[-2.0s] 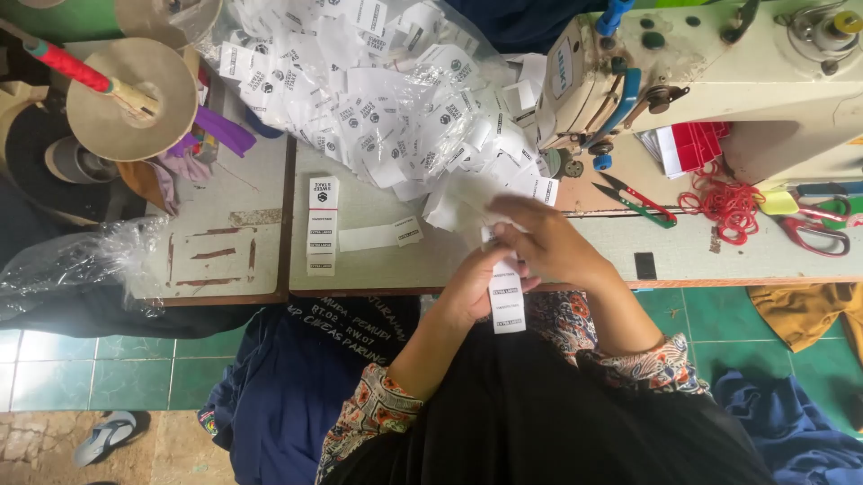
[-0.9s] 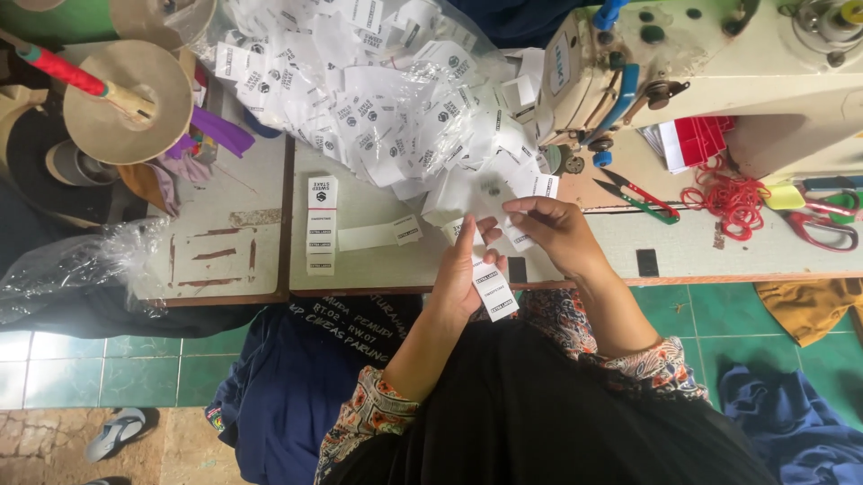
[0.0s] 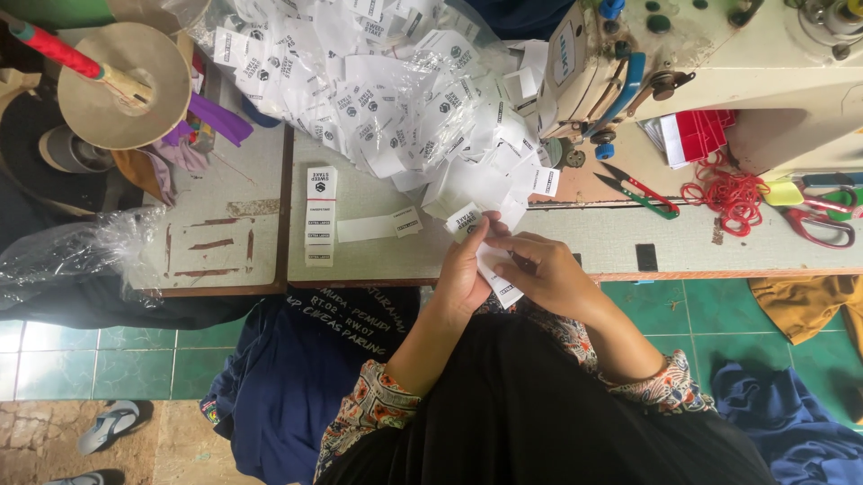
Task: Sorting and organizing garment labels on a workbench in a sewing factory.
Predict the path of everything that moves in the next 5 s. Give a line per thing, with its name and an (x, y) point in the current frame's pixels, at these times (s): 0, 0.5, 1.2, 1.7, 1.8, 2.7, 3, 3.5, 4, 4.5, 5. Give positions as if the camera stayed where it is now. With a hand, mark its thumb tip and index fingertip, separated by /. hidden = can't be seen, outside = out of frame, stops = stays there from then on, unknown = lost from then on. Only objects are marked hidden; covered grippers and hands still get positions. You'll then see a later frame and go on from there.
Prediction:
stack of white garment labels: (488, 259) (504, 280) (504, 287) (486, 272) (487, 268) (488, 259) (489, 258) (513, 289) (499, 285) (482, 274) (492, 277)
white garment label: (535, 179) (535, 179) (535, 179) (537, 180) (536, 184) (482, 246) hidden hidden hidden hidden hidden
white garment label: hidden hidden hidden hidden hidden hidden hidden hidden hidden (498, 196) (522, 279)
left hand: (485, 220)/(497, 214) (520, 242)/(522, 247) (516, 244)/(525, 251) (477, 219)/(492, 232) (472, 217)/(489, 228) (450, 217)/(494, 203) (487, 218)/(493, 215) (526, 251)/(525, 256) (506, 237)/(513, 240) (465, 219)/(488, 226) (467, 208)/(520, 221)
right hand: (498, 267)/(490, 244) (482, 228)/(474, 233) (541, 199)/(528, 193) (543, 187)/(549, 175) (554, 188)/(556, 184) (503, 254)/(493, 240) (505, 261)/(496, 251) (486, 247)/(483, 242) (520, 189)/(511, 172) (502, 175)/(498, 171) (523, 231)/(506, 222)

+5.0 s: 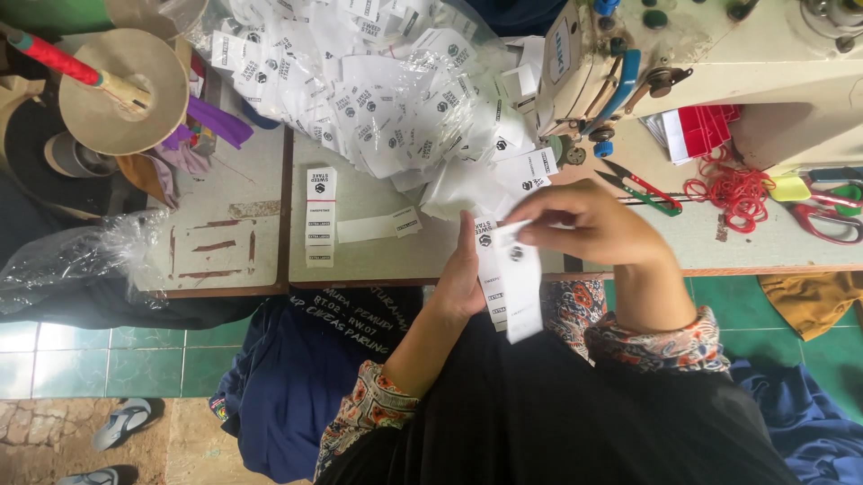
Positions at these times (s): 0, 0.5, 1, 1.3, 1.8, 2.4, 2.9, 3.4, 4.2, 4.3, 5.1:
stack of white garment labels: (492, 276) (497, 278) (503, 286) (505, 290) (506, 289) (498, 273) (513, 280) (498, 268) (486, 266) (491, 260) (507, 288)
white garment label: (519, 280) (495, 271) hidden hidden hidden hidden hidden hidden hidden hidden hidden
white garment label: (525, 167) (525, 167) (525, 167) (525, 167) (525, 167) (537, 180) (538, 244) (527, 249) (502, 235) (489, 249) hidden
left hand: (467, 208)/(521, 220) (458, 220)/(513, 231) (510, 236)/(523, 256) (500, 226)/(526, 254) (509, 235)/(524, 254) (497, 222)/(512, 229) (520, 221)/(535, 229) (513, 214)/(514, 218) (456, 196)/(508, 198) (440, 202)/(496, 197) (518, 248)/(521, 256)
right hand: (519, 232)/(502, 223) (495, 225)/(485, 217) (504, 241)/(485, 233) (510, 242)/(491, 236) (517, 215)/(504, 205) (573, 183)/(570, 152) (549, 262)/(527, 246) (538, 306)/(521, 270) (512, 219)/(510, 190) (494, 228)/(493, 200) (489, 234)/(483, 233)

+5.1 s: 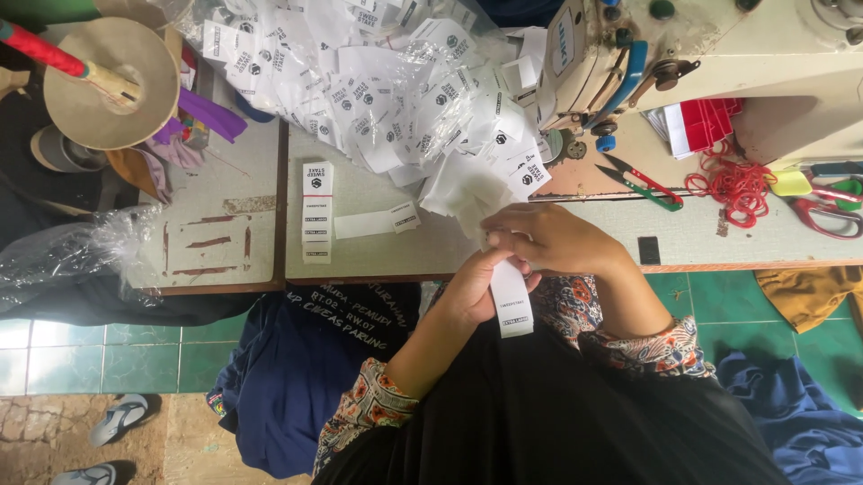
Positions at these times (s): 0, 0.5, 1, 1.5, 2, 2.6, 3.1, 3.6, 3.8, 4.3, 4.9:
stack of white garment labels: (508, 286) (481, 269) (468, 262) (502, 280) (507, 285) (480, 273) (479, 270) (479, 268) (479, 268) (490, 270) (503, 280)
white garment label: hidden (498, 194) (497, 185) (506, 267) hidden hidden hidden hidden hidden hidden hidden
white garment label: hidden hidden hidden hidden hidden hidden hidden hidden (497, 198) (546, 269) (503, 273)
left hand: (519, 245)/(522, 252) (476, 216)/(486, 224) (458, 212)/(468, 215) (472, 211)/(529, 229) (508, 229)/(532, 256) (455, 220)/(477, 234) (453, 217)/(473, 230) (450, 215)/(471, 227) (450, 217)/(471, 228) (455, 215)/(495, 232) (509, 238)/(533, 252)
right hand: (491, 232)/(485, 230) (494, 204)/(489, 181) (522, 179)/(512, 182) (505, 232)/(483, 224) (502, 232)/(488, 230) (474, 218)/(489, 170) (519, 175)/(510, 169) (486, 224)/(492, 182) (506, 204)/(501, 187) (591, 271)/(575, 272) (509, 235)/(497, 215)

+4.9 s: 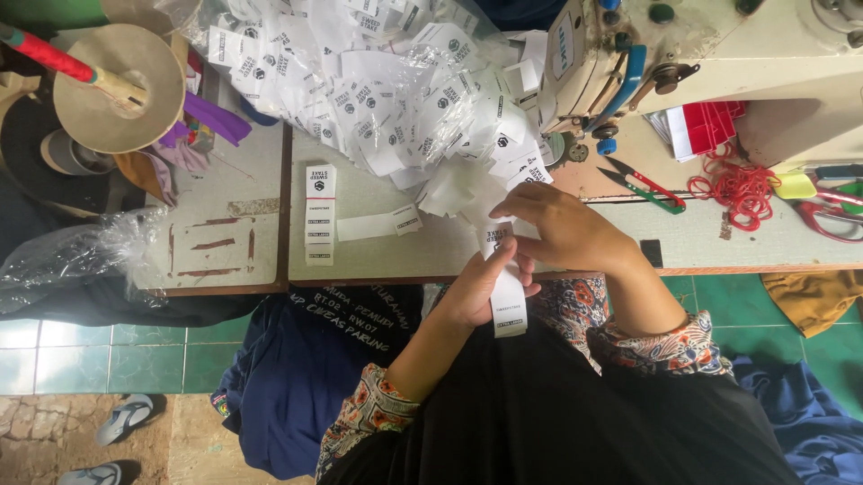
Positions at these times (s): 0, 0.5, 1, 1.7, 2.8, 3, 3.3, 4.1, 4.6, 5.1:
white garment label: hidden hidden (494, 205) (531, 261) hidden hidden hidden hidden hidden hidden
white garment label: hidden hidden hidden hidden (488, 200) (488, 200) (485, 201) (521, 236) (520, 276) hidden
left hand: (511, 240)/(535, 254) (534, 256)/(536, 266) (515, 245)/(526, 253) (469, 219)/(505, 234) (516, 246)/(529, 253) (513, 243)/(523, 250) (513, 243)/(524, 251) (521, 231)/(509, 237) (461, 210)/(525, 214) (500, 226)/(513, 236)
right hand: (510, 237)/(498, 217) (510, 236)/(498, 242) (514, 209)/(502, 192) (565, 255)/(558, 260) (532, 189)/(522, 180) (517, 200)/(509, 185) (505, 201)/(498, 193) (523, 215)/(512, 202) (509, 247)/(507, 210) (524, 212)/(526, 192)

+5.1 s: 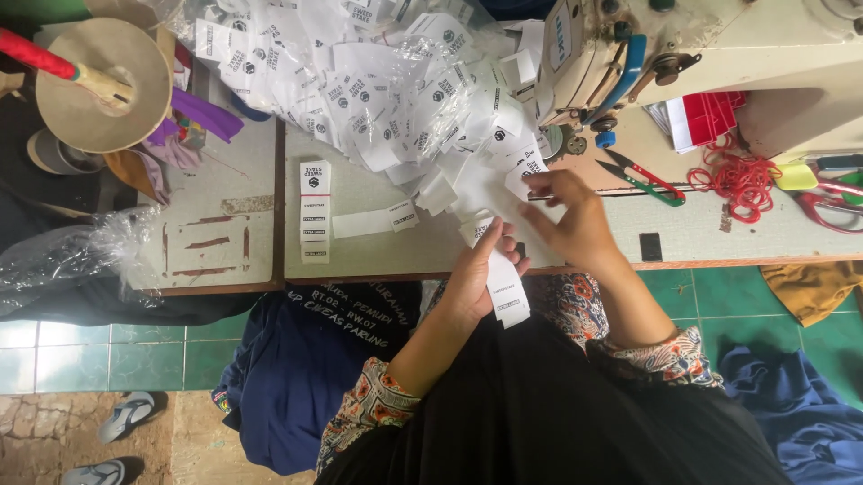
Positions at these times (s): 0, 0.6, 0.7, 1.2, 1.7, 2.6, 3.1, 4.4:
white garment label: hidden (493, 203) (512, 209) (525, 238) (502, 259) hidden hidden hidden
white garment label: hidden hidden hidden hidden hidden (480, 201) (483, 198) (524, 229)
left hand: (498, 221)/(512, 231) (499, 227)/(502, 230) (502, 219)/(508, 222) (524, 232)/(512, 233) (457, 201)/(528, 202) (517, 233)/(538, 246) (495, 223)/(522, 235) (478, 218)/(528, 218)
right hand: (523, 207)/(525, 187) (509, 200)/(509, 202) (513, 210)/(511, 204) (524, 218)/(520, 195) (511, 226)/(502, 221) (506, 186)/(497, 172) (509, 183)/(509, 176) (549, 291)/(516, 257)

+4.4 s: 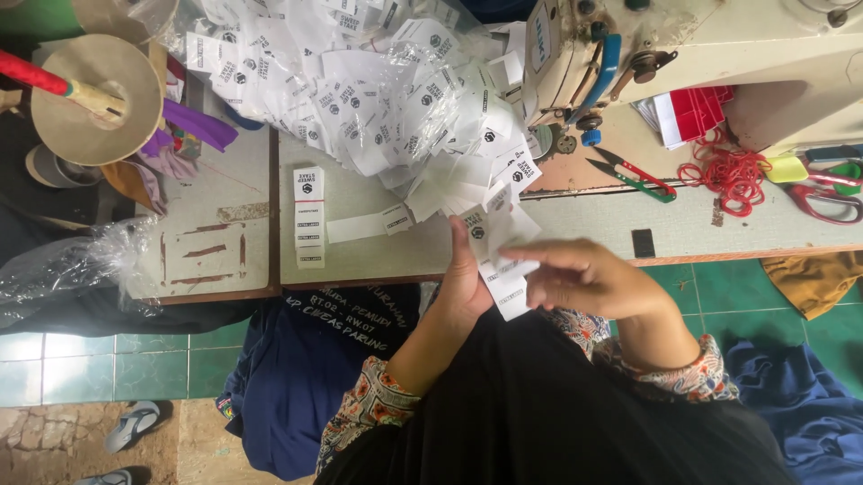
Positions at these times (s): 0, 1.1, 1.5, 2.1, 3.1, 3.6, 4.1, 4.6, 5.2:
stack of white garment labels: (496, 267) (497, 270) (502, 284) (476, 267) (486, 263) (483, 270) (486, 271) (489, 272) (503, 281)
white garment label: (514, 226) (497, 266) hidden hidden hidden hidden hidden hidden hidden
white garment label: hidden hidden (496, 198) (500, 202) (483, 254) hidden hidden hidden hidden
white garment label: hidden hidden hidden hidden (516, 181) (516, 181) (516, 180) (518, 192) (503, 267)
left hand: (469, 217)/(519, 216) (494, 227)/(513, 235) (514, 235)/(526, 249) (469, 218)/(477, 221) (450, 211)/(491, 207) (463, 216)/(479, 225) (476, 219)/(486, 228) (459, 213)/(498, 227) (494, 226)/(534, 246)
right hand: (539, 287)/(505, 254) (498, 223)/(488, 212) (495, 236)/(481, 236) (491, 219)/(503, 183) (479, 228)/(471, 224) (542, 171)/(540, 166) (523, 184)/(543, 165) (539, 191)/(556, 177) (500, 254)/(487, 217)

